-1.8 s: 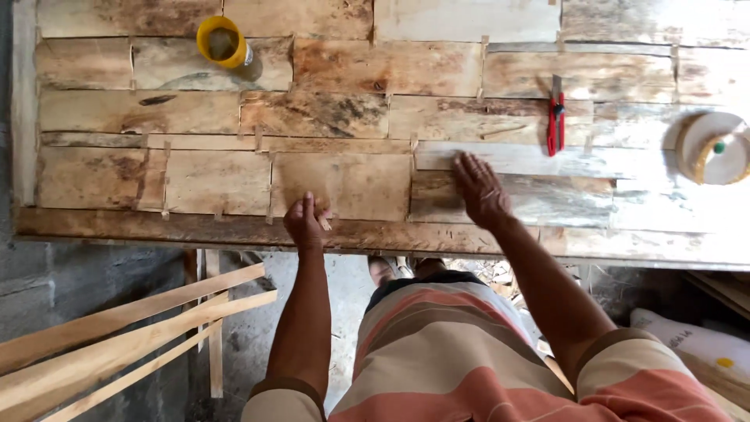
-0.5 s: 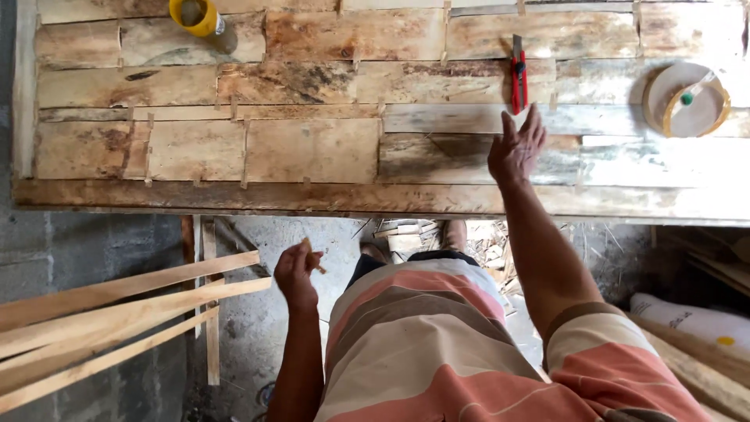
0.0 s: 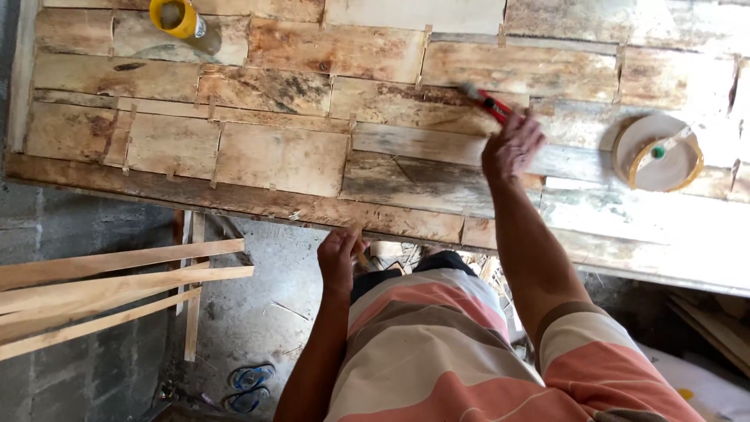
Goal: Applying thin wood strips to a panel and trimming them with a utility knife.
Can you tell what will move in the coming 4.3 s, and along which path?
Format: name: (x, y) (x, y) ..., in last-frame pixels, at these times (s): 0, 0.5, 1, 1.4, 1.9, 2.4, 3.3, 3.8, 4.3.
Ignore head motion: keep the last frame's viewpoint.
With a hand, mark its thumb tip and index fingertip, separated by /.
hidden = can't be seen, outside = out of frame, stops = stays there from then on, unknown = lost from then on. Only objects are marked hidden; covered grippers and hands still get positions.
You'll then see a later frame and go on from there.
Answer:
short strip of brown tape: (357, 244) (358, 265) (384, 217) (439, 204) (448, 190) (447, 179) (444, 157) stops
left hand: (355, 231)/(356, 231) (351, 254)/(354, 255) (382, 202)/(381, 202) (439, 193)/(438, 192) (448, 179)/(447, 179) (448, 167)/(449, 169) (441, 149)/(441, 159) (441, 150)/(440, 161) (445, 143)/(442, 165)
right hand: (498, 132)/(518, 103) (450, 136)/(446, 129) (530, 265)/(516, 262) (472, 207)/(471, 203) (458, 167)/(454, 169) (453, 161)/(455, 159) (445, 141)/(449, 141) (445, 135)/(458, 126) (444, 144)/(460, 129)

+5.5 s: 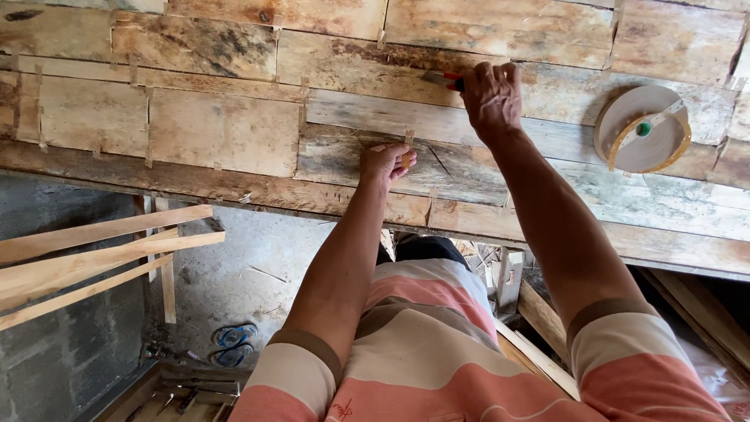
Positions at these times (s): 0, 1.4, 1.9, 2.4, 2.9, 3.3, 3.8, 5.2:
red utility knife: (462, 82) (439, 138) (451, 142) (415, 110) (417, 108) (423, 118) (403, 217) (521, 141)
short strip of brown tape: (408, 149) (400, 155) (399, 156) (382, 161) (382, 167) (374, 200) (386, 244) (513, 177)
left hand: (408, 146)/(407, 148) (404, 144)/(404, 144) (402, 145)/(402, 145) (354, 141)/(382, 147) (347, 150)/(377, 155) (359, 185)/(373, 188) (386, 242)/(386, 238) (505, 184)/(503, 185)
right hand: (459, 85)/(463, 76) (435, 142)/(440, 140) (452, 145)/(453, 143) (399, 135)/(419, 110) (398, 134)/(420, 111) (402, 154)/(425, 123) (388, 246)/(389, 237) (534, 166)/(539, 162)

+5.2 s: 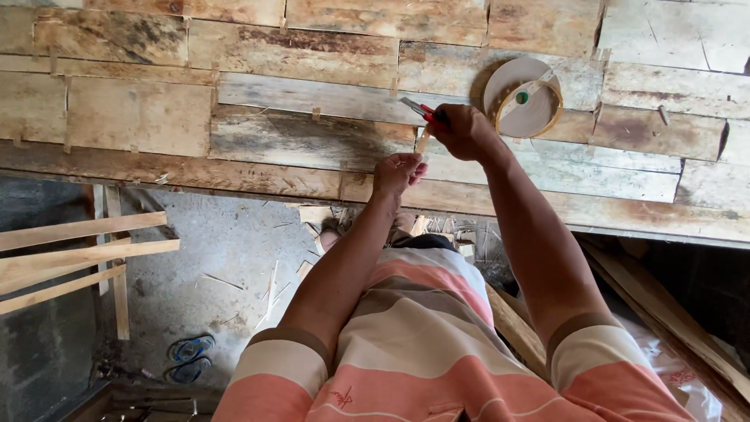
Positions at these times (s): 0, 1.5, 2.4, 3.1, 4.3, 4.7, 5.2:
red utility knife: (431, 116) (421, 111) (424, 97) (421, 111) (455, 104) (448, 94) (436, 89)
left hand: (420, 156)/(420, 158) (420, 146)/(419, 152) (405, 138)/(412, 148) (393, 136)/(410, 148) (378, 143)/(380, 149) (420, 185)/(403, 147) (424, 184)/(406, 139)
right hand: (428, 127)/(435, 125) (408, 113)/(421, 113) (414, 120)/(433, 107) (411, 127)/(428, 116) (448, 108)/(445, 107) (429, 103)/(434, 106) (422, 98)/(422, 103)

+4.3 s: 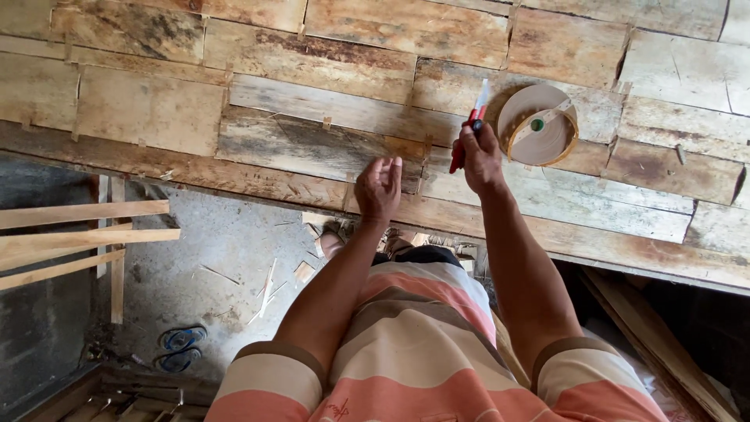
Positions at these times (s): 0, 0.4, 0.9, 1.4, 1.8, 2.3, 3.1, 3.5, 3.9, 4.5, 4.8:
red utility knife: (471, 125) (465, 115) (453, 109) (462, 96) (457, 108) (459, 114) (463, 112) (448, 127) (441, 138) (326, 186) (272, 195)
left hand: (392, 158)/(392, 163) (430, 202)/(416, 163) (434, 201)/(420, 155) (434, 204)/(418, 157) (436, 201)/(419, 153) (436, 203)/(421, 157) (435, 215)/(414, 157) (433, 213)/(411, 155) (408, 231)/(395, 185) (267, 337)/(271, 344) (270, 362)/(274, 370)
right hand: (463, 128)/(460, 127) (445, 122)/(450, 125) (439, 116)/(438, 121) (439, 108)/(439, 112) (442, 116)/(442, 118) (441, 125)/(446, 125) (442, 123)/(448, 122) (436, 146)/(443, 144) (421, 154)/(428, 151) (312, 194)/(319, 201) (260, 201)/(266, 208)

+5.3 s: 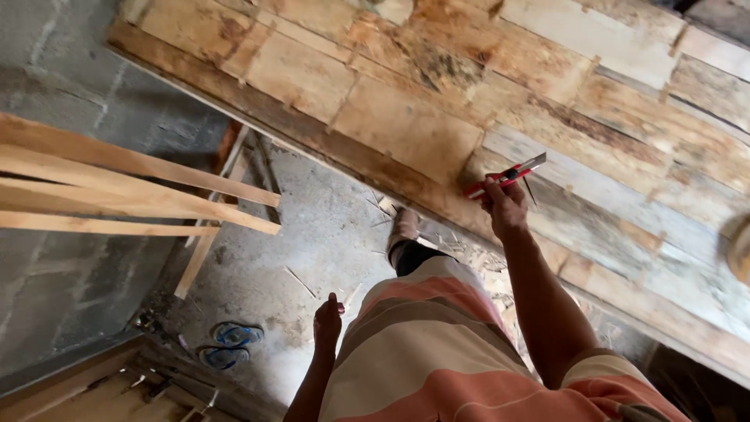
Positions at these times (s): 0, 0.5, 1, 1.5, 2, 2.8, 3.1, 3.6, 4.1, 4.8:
red utility knife: (506, 176) (460, 63) (380, 29) outside outside outside outside outside outside (186, 3)
left hand: (331, 294)/(341, 307) (301, 202)/(303, 209) (245, 77)/(220, 77) (232, 22)/outside (225, 16)/outside (226, 15)/outside (225, 15)/outside (228, 14)/outside (221, 2)/outside (219, 11)/outside
right hand: (486, 179)/(485, 186) (441, 67)/(442, 69) (364, 41)/(362, 44) outside outside outside outside outside outside (184, 5)/(197, 7)

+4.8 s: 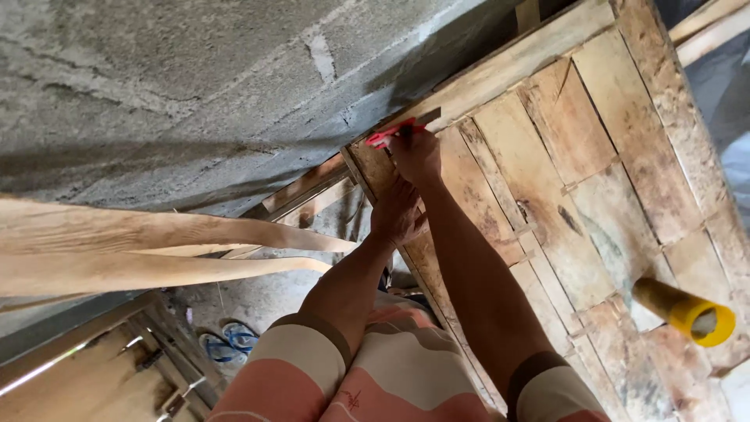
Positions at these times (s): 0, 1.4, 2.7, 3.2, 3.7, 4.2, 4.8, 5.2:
red utility knife: (402, 129) (515, 106) (508, 108) (554, 92) (562, 96) (600, 100) (605, 69) (642, 70)
left hand: (433, 213)/(428, 172) (433, 198)/(424, 160) (430, 208)/(423, 166) (430, 216)/(419, 167) (430, 214)/(418, 166) (429, 214)/(419, 165) (428, 211)/(417, 159) (427, 210)/(416, 158)
right hand: (399, 132)/(408, 140) (488, 106)/(493, 107) (501, 116)/(506, 114) (539, 98)/(545, 97) (539, 96)/(538, 94) (573, 111)/(574, 109) (584, 73)/(594, 76) (624, 67)/(641, 74)

